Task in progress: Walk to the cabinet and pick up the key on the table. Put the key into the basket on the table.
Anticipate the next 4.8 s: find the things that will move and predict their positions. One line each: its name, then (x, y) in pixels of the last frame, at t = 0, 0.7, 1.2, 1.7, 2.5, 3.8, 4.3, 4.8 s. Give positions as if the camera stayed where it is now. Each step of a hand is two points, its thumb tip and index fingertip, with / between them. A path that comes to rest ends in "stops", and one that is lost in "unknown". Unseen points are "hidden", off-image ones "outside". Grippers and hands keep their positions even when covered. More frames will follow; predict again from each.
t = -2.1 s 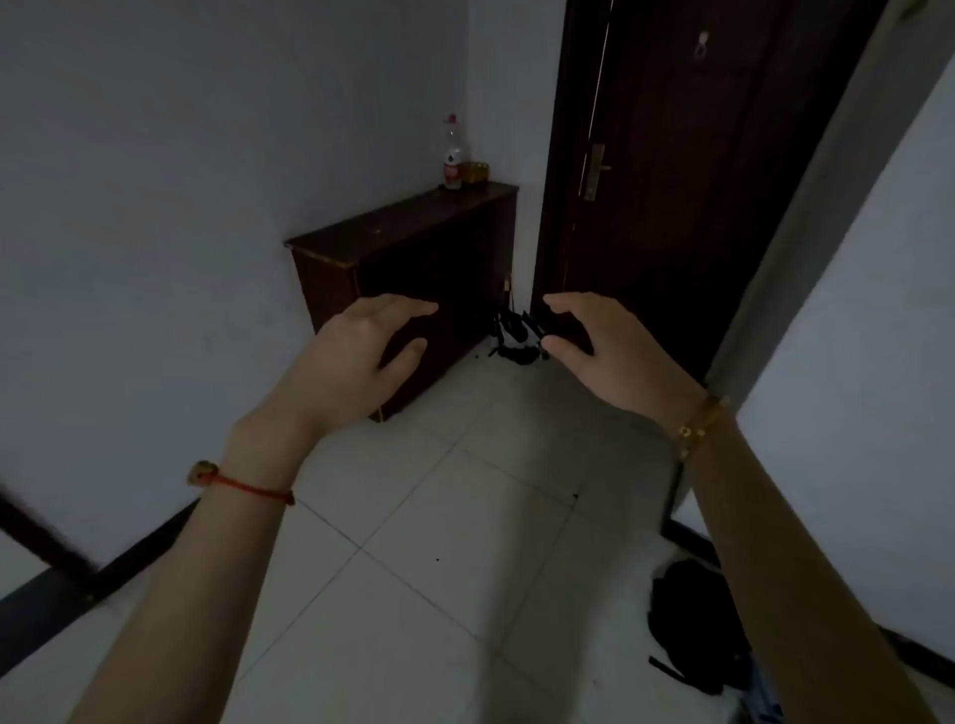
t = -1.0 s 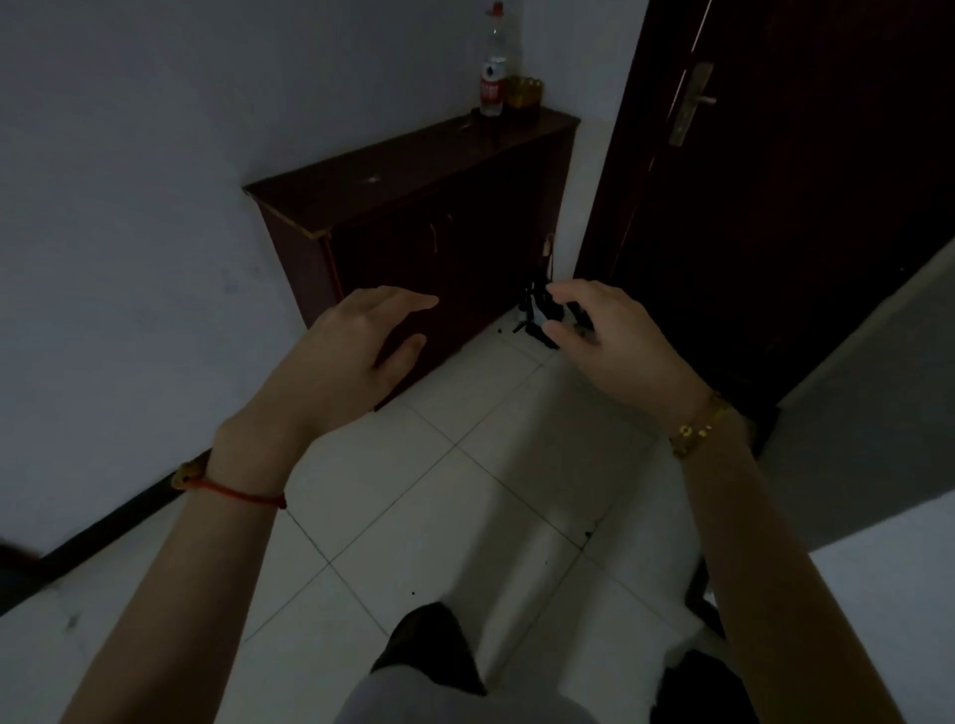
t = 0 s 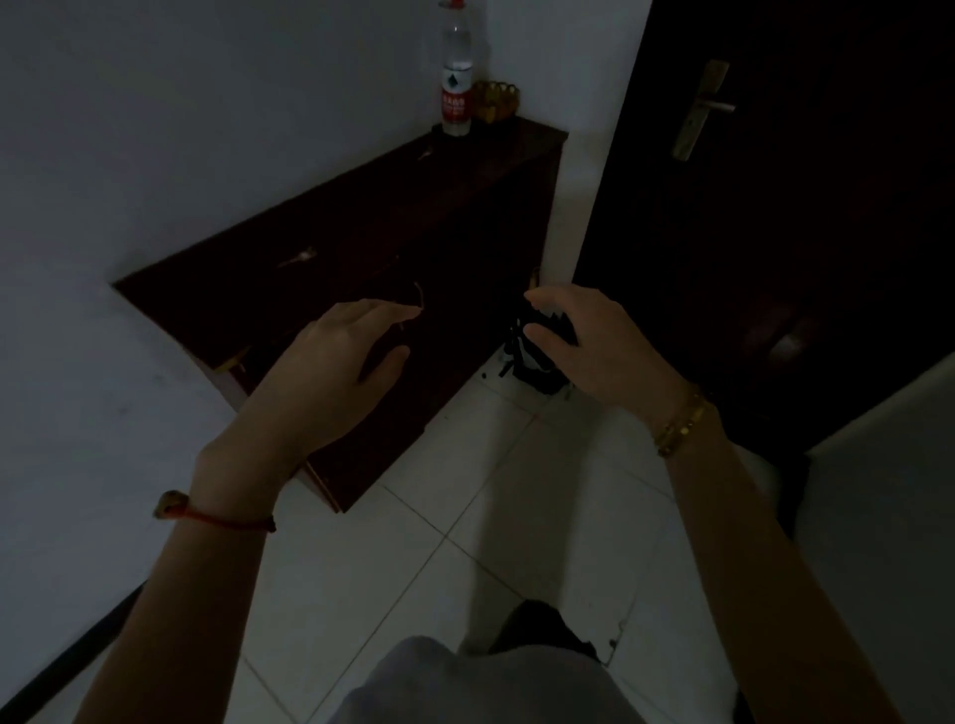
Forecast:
gold key: (300, 257) (300, 257) (300, 257) (300, 257) (300, 254) (326, 197) (369, 189) (457, 170)
left hand: (403, 351)/(413, 307) (360, 224)/(359, 202) (338, 199)/(332, 182) (292, 220)/(287, 206) (289, 255)/(286, 249) (325, 212)/(326, 208) (366, 201)/(368, 199) (454, 180)/(456, 176)
right hand: (528, 325)/(527, 292) (442, 183)/(437, 169) (392, 155)/(382, 147) (343, 178)/(333, 175) (312, 245)/(308, 242) (325, 181)/(323, 180) (373, 172)/(372, 173) (464, 157)/(462, 158)

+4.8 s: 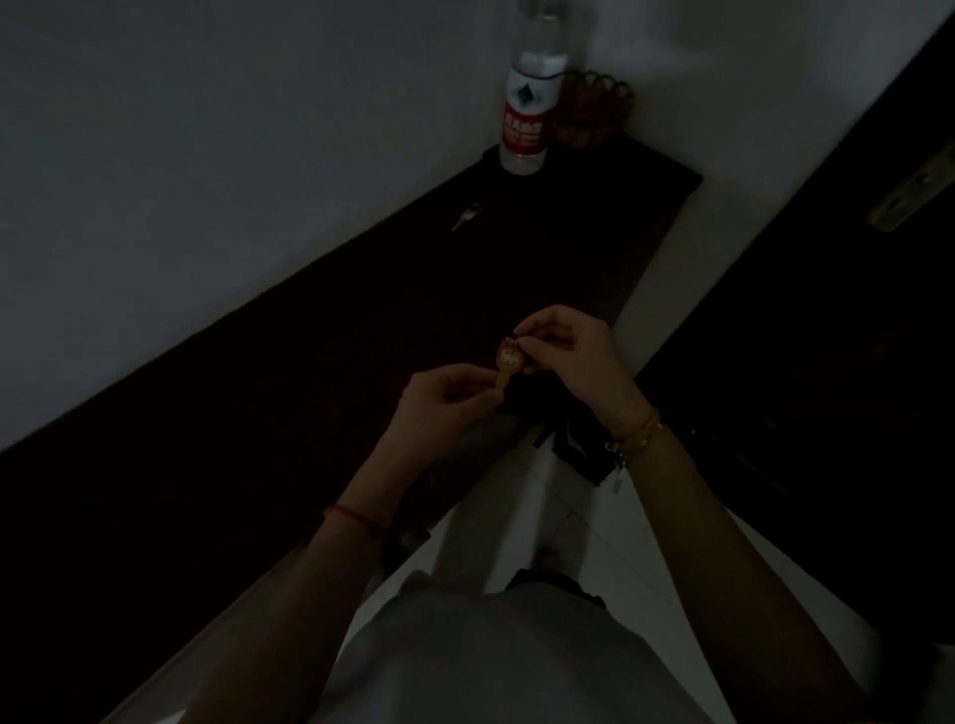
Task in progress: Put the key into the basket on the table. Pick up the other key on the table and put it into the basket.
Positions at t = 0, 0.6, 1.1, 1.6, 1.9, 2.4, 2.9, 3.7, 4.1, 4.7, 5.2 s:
gold key: (507, 363) (685, 291) (670, 192) (637, 124) (626, 97) (599, 79) (577, 114) (605, 93) hidden hidden hidden
left hand: (497, 397)/(503, 381) (676, 319)/(675, 309) (662, 216)/(667, 204) (634, 142)/(632, 133) (625, 113)/(618, 105) (612, 90)/(597, 81) (592, 100)/(585, 91) (579, 112)/(569, 104) (518, 141)/(508, 125) (463, 200)/(450, 187) (458, 216)/(451, 216)
right hand: (524, 341)/(521, 333) (697, 273)/(691, 268) (676, 181)/(673, 176) (645, 111)/(640, 108) (633, 82)/(629, 80) (600, 69)/(593, 70) (582, 99)/(576, 103) (626, 97)/(613, 87) (580, 107)/(565, 97) (493, 171)/(484, 169) (474, 202)/(475, 197)

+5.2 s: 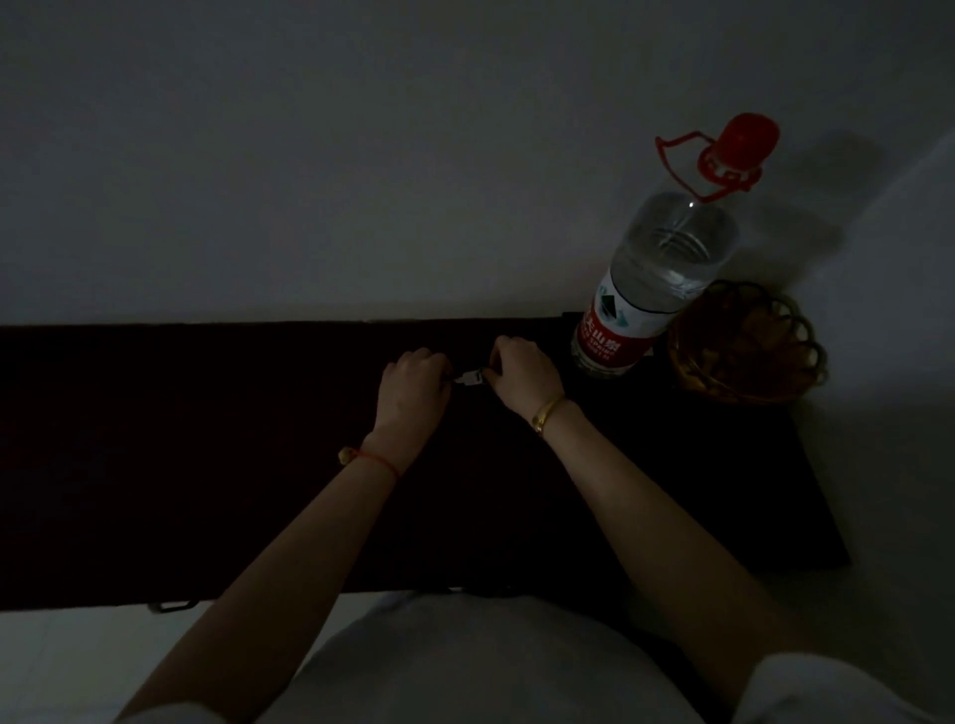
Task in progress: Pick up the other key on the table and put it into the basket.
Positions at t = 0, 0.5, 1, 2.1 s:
silver key with ring: (470, 378) (481, 378) (563, 375) (774, 366)
left hand: (444, 380)/(447, 370) (458, 389)/(458, 384) (545, 384)/(550, 393) (763, 390)/(761, 375)
right hand: (486, 371)/(496, 365) (490, 354)/(493, 352) (577, 346)/(583, 347) (795, 350)/(795, 350)

